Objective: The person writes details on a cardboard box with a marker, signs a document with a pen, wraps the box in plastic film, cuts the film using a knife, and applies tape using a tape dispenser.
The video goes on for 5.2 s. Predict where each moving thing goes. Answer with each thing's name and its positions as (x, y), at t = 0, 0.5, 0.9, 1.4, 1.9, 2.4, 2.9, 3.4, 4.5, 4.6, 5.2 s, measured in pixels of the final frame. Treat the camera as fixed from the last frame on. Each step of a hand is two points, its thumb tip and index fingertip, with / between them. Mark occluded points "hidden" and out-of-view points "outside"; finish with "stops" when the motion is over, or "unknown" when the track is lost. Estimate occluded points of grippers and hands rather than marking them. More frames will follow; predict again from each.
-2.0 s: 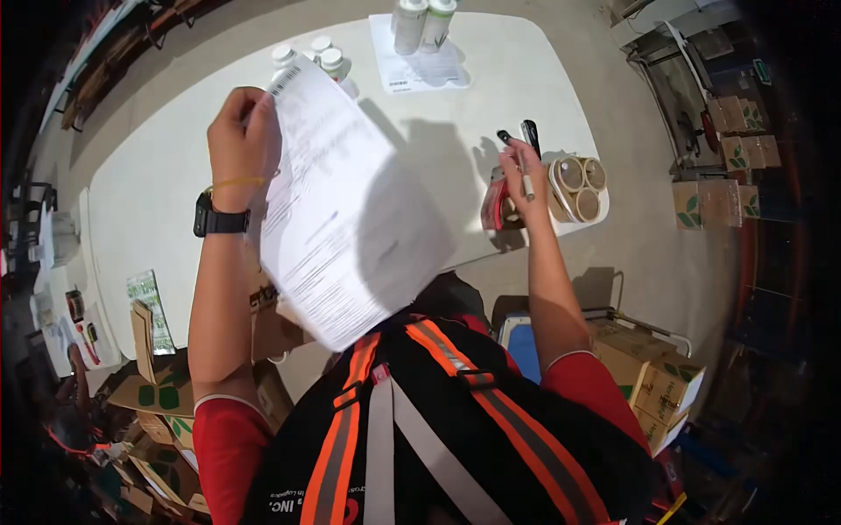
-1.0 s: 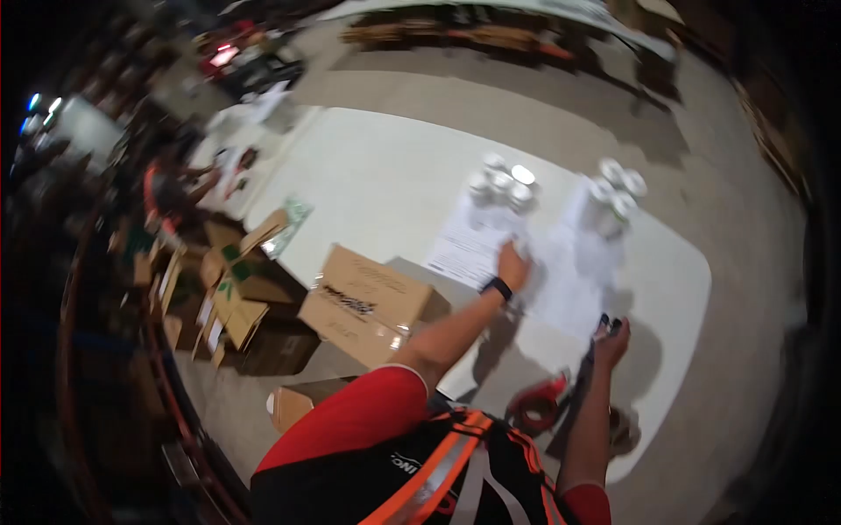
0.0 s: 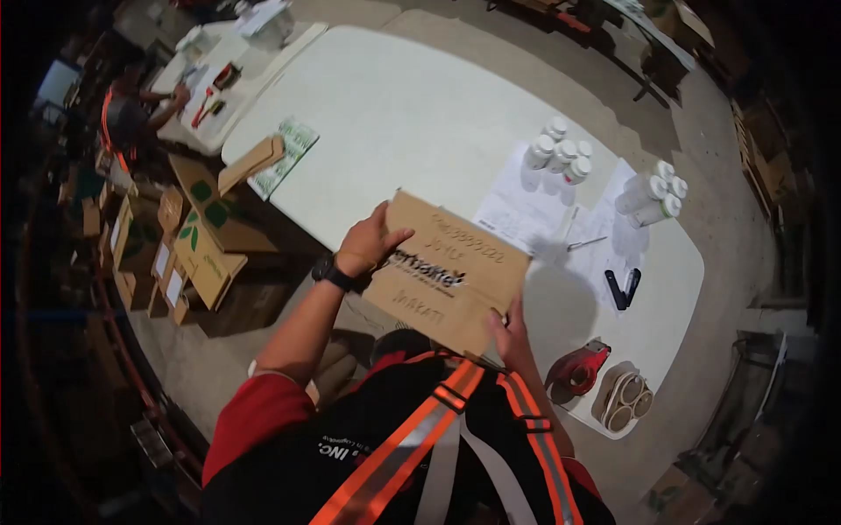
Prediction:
brown Herbalife cardboard box: (447, 276) (433, 212) (426, 197) (415, 166) (399, 212) (378, 179) (383, 165) (385, 142) stops
roll of clear plastic film: (327, 287) (327, 287) (327, 287) (327, 287) (327, 287) (327, 287) (333, 291) (297, 317) (360, 237) (355, 235) (359, 240)
left hand: (410, 234)/(386, 206) (358, 173)/(361, 160) (338, 200)/(338, 192) (331, 171)/(326, 176) (324, 260)/(324, 250) (319, 302)/(323, 290) (341, 303)/(339, 302) (260, 323)/(262, 316) (302, 223)/(308, 201) (327, 227)/(332, 216) (333, 216)/(333, 203)
right hand: (490, 316)/(513, 285) (456, 209)/(466, 198) (456, 221)/(457, 222) (442, 188)/(463, 172) (411, 280)/(431, 263) (385, 235)/(394, 200) (390, 192)/(401, 158) (417, 363)/(433, 359) (441, 255)/(456, 239) (389, 248)/(397, 231) (361, 226)/(366, 228)

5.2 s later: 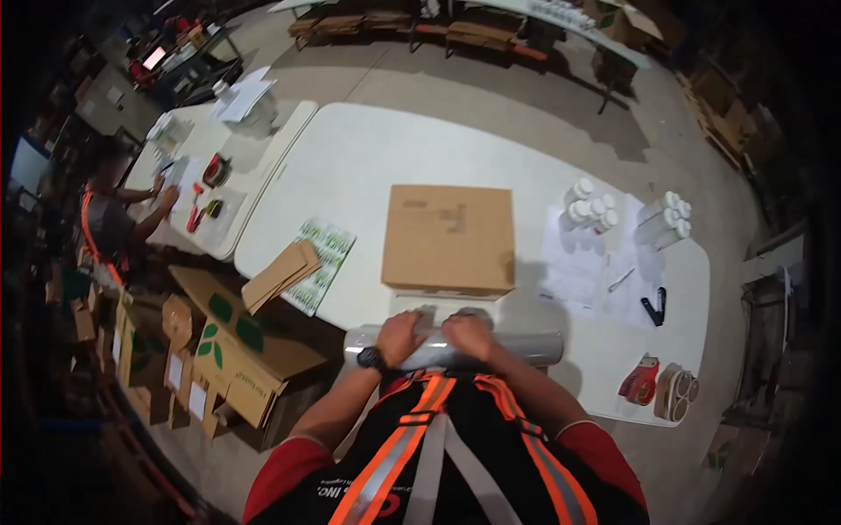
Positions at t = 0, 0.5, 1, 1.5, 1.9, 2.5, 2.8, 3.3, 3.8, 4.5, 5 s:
brown Herbalife cardboard box: (449, 240) (449, 240) (449, 240) (449, 240) (449, 240) (449, 240) (449, 240) (449, 240) (449, 240) (448, 223) (450, 241)
roll of clear plastic film: (453, 348) (454, 348) (460, 332) (450, 330) (450, 327) (459, 297) (458, 271) (445, 195) (440, 302) (435, 339) (435, 339)
left hand: (424, 332)/(420, 318) (388, 330)/(385, 328) (383, 294)/(378, 293) (384, 289)/(380, 290) (383, 287)/(379, 288) (360, 238)/(358, 239) (340, 190)/(337, 191) (372, 107)/(363, 111) (397, 196)/(387, 199) (390, 176)/(394, 172) (386, 192)/(406, 195)
right hand: (448, 333)/(452, 333) (518, 332)/(520, 331) (532, 296)/(537, 288) (496, 346)/(504, 316) (519, 323)/(522, 324) (540, 252)/(546, 257) (547, 206)/(552, 210) (527, 119)/(536, 127) (503, 193)/(513, 193) (515, 186)/(511, 183) (517, 213)/(500, 215)

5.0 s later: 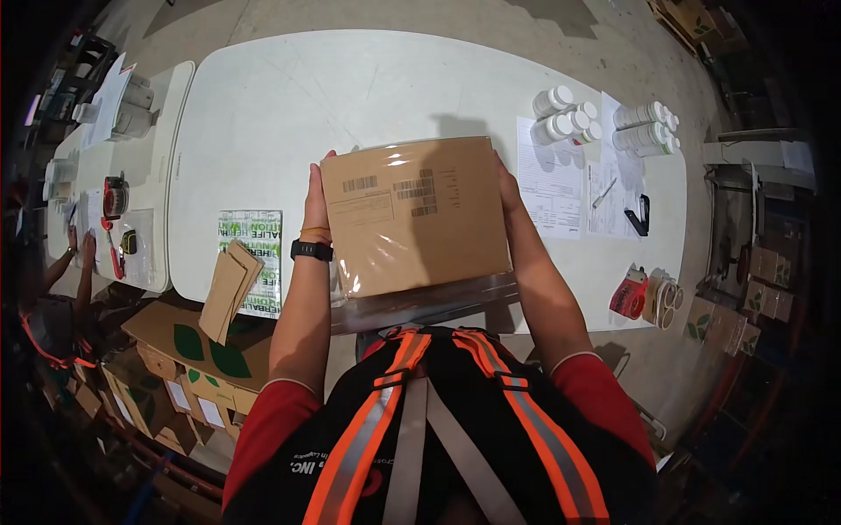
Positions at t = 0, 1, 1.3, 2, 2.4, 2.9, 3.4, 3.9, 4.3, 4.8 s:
brown Herbalife cardboard box: (417, 217) (421, 267) (423, 260) (420, 260) (420, 260) (421, 260) (420, 224) (415, 214) stops
left hand: (310, 166)/(337, 156) (328, 205)/(333, 195) (282, 209)/(283, 196) (322, 219)/(347, 215) (329, 207)/(333, 196) (346, 213)/(353, 210) (368, 222)/(351, 181) (317, 184)/(328, 170) (309, 189)/(338, 187) (335, 170)/(347, 160)
right hand: (494, 153)/(469, 153) (492, 254)/(514, 222) (497, 169)/(491, 186) (495, 193)/(478, 183) (480, 317)/(503, 262) (489, 267)/(508, 220) (400, 225)/(409, 185) (492, 158)/(485, 137) (494, 166)/(474, 164) (471, 276)/(492, 216)

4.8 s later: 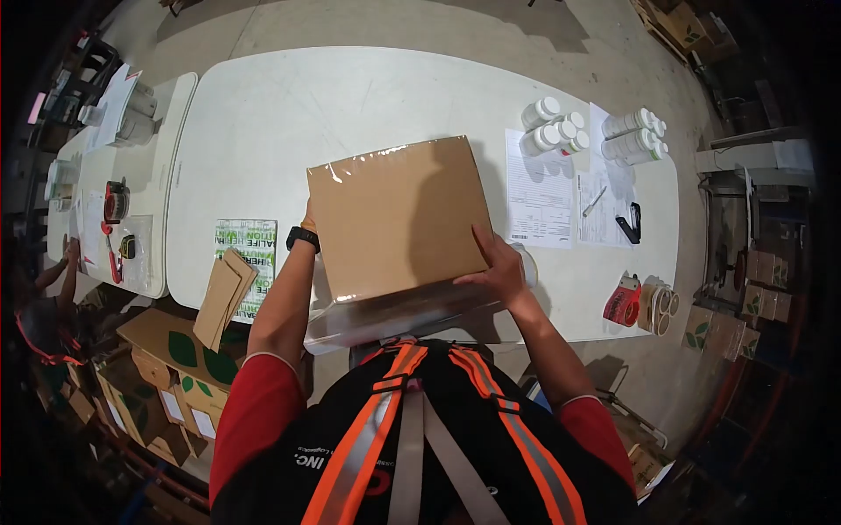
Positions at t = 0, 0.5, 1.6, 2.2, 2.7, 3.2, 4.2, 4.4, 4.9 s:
brown Herbalife cardboard box: (398, 218) (407, 260) (391, 197) (390, 202) (407, 271) (412, 266) (409, 264) (409, 259) (402, 260)
left hand: (329, 180)/(340, 171) (286, 194)/(289, 188) (294, 174)/(327, 174) (318, 189)/(324, 182) (300, 205)/(290, 190) (362, 254)/(330, 221) (319, 225)/(331, 216) (325, 216)/(341, 210) (314, 197)/(312, 193)
right hand: (459, 281)/(478, 221) (460, 236)/(486, 192) (470, 150)/(445, 155) (457, 251)/(477, 195) (423, 216)/(438, 184) (459, 245)/(478, 202) (471, 329)/(499, 277) (465, 328)/(497, 272) (480, 233)/(499, 198)

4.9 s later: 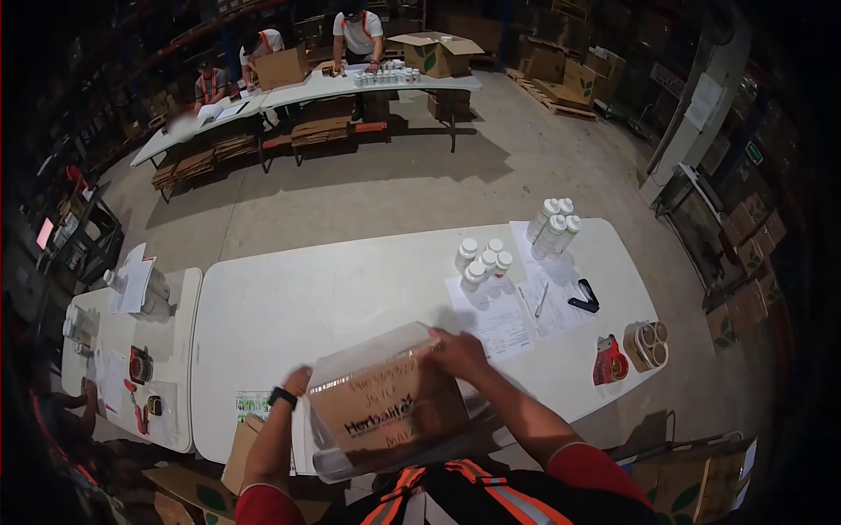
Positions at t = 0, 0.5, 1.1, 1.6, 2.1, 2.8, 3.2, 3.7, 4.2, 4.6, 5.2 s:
brown Herbalife cardboard box: (385, 400) (372, 357) stops
roll of clear plastic film: (401, 453) (401, 453) (401, 453) (430, 418) (427, 419) (427, 419) (427, 419) (408, 419) (418, 442) stops
black utility knife with red end: hidden hidden hidden hidden hidden hidden (625, 367) (542, 363) (518, 399) (349, 464) (523, 382)
left hand: (310, 368)/(309, 366) (341, 368)/(316, 343) (287, 367)/(287, 365) (333, 437)/(313, 432) (510, 418)/(513, 428) (602, 448)/(607, 439) (436, 482)/(428, 474) (317, 456)/(299, 452) (327, 464)/(330, 464) stops
right hand: (419, 358)/(431, 331) (363, 356)/(369, 325) (475, 336)/(473, 330) (534, 472)/(530, 475) (544, 477)/(543, 477) (623, 369)/(624, 362) (622, 381)/(627, 378) (547, 383)/(542, 389) (520, 419)/(519, 416) (379, 463)/(370, 456) (519, 406)/(518, 403)

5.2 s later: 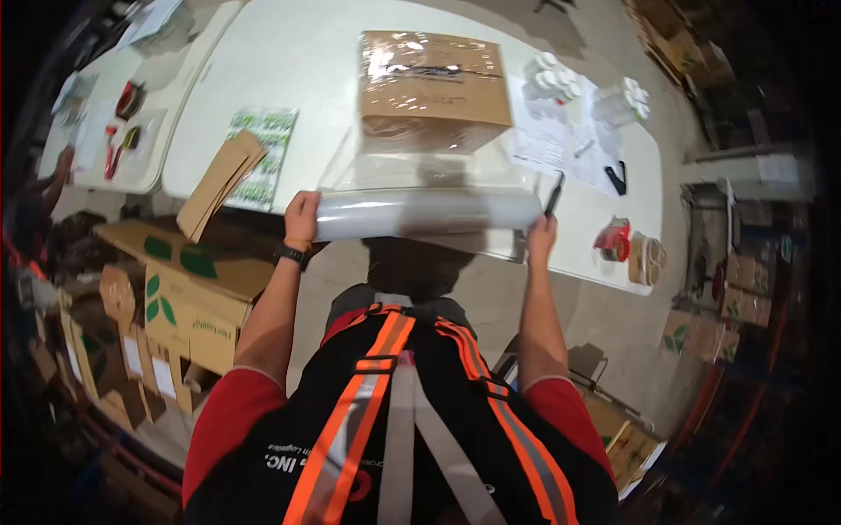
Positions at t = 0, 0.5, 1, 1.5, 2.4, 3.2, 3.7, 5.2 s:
brown Herbalife cardboard box: (434, 89) (434, 89) (434, 89) (434, 89) (434, 89) (434, 89) (434, 89) (451, 119)
roll of clear plastic film: (428, 213) (406, 287) (333, 258) (324, 255) stops
black utility knife with red end: (553, 197) (517, 321) (516, 358) (555, 280) (557, 232) stops
left hand: (315, 196)/(319, 201) (345, 252)/(344, 258) (352, 260)/(348, 262) (342, 265)/(332, 262) (361, 155)/(373, 157) (315, 180)/(308, 178) (428, 156)/(435, 154) (391, 72)/(398, 80)
right hand: (541, 218)/(539, 216) (510, 332)/(510, 332) (514, 369)/(514, 371) (550, 294)/(556, 286) (484, 203)/(476, 198) (506, 179)/(501, 179) (494, 170)/(478, 162) (516, 135)/(489, 128)

